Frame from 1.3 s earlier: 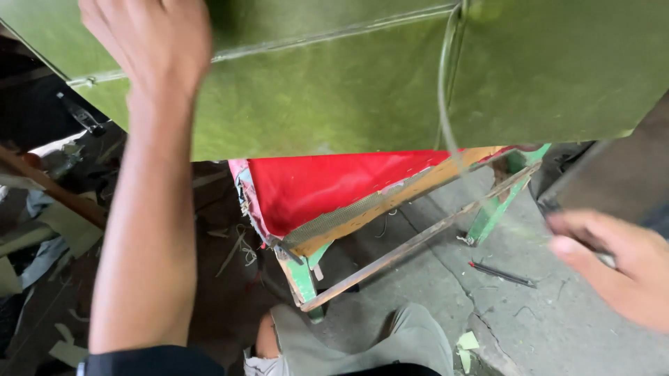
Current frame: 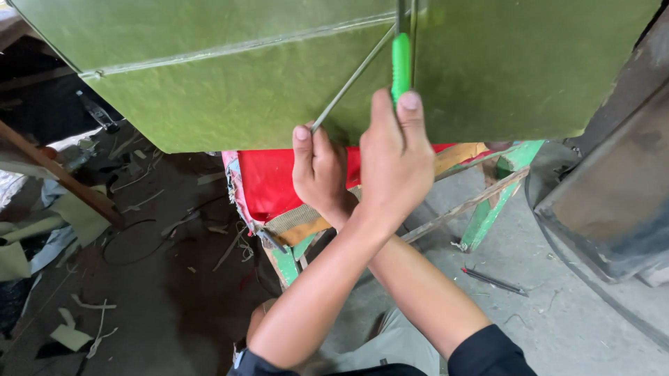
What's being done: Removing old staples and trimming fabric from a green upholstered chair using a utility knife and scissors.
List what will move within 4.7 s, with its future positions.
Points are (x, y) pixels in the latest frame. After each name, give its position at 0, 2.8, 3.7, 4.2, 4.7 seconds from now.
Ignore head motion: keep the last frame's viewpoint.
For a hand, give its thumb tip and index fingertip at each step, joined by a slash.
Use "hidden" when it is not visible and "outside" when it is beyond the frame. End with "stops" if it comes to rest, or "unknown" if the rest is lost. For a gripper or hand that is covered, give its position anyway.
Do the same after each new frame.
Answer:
green utility knife: (400, 61) (415, 57) (414, 57) (418, 66) (426, 58)
green piping strip: (345, 89) hidden (534, 66) (541, 67) (548, 68)
left hand: (404, 100)/(408, 103) (407, 104)/(394, 52) (409, 111)/(393, 64) (404, 117)/(397, 69) (412, 106)/(401, 57)

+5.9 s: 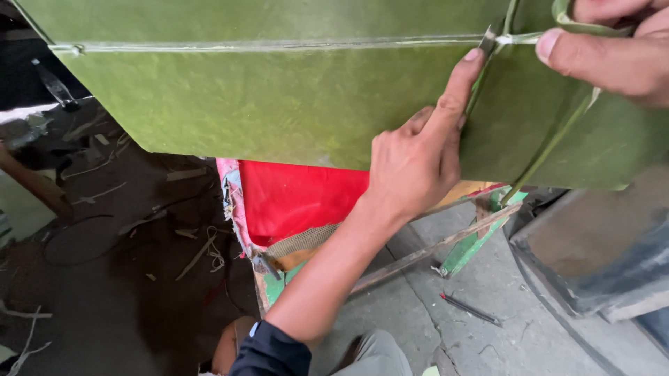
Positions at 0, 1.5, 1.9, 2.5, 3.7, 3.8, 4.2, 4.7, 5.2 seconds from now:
green utility knife: (476, 71) outside outside outside stops
gray and maroon scissors: hidden outside outside outside (443, 221) (441, 218) (440, 206) (460, 206) (463, 194)
green piping strip: (591, 97) hidden hidden hidden (419, 8) (440, 9) outside (485, 43) (350, 54)
left hand: (448, 121)/(466, 62) outside outside outside (454, 288)/(392, 286) (466, 282)/(400, 281) (421, 293)/(341, 293) (414, 313)/(320, 318) (444, 205)/(365, 216)

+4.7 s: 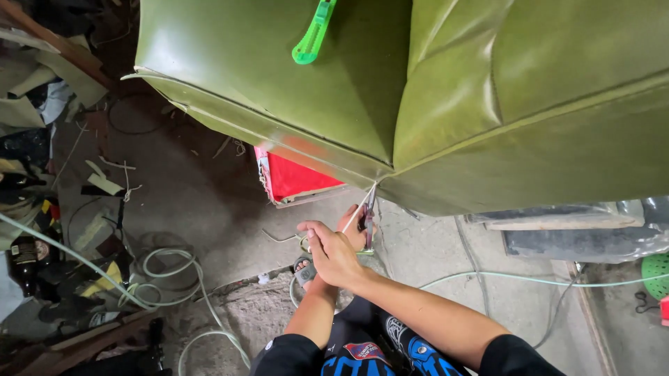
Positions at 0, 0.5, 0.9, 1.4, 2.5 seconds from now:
gray and maroon scissors: (369, 212) (370, 210) (371, 209) (369, 210) (348, 218)
green piping strip: (343, 230) (307, 236) (304, 244) (309, 252) (308, 316)
left hand: (330, 256)/(300, 251) (356, 219)/(323, 219) (325, 261)/(330, 241) (337, 238)/(321, 228) (341, 238)/(342, 232)
right hand: (313, 234)/(299, 228) (314, 230)/(298, 222) (329, 228)/(315, 221) (324, 230)/(315, 225) (300, 309)/(299, 306)

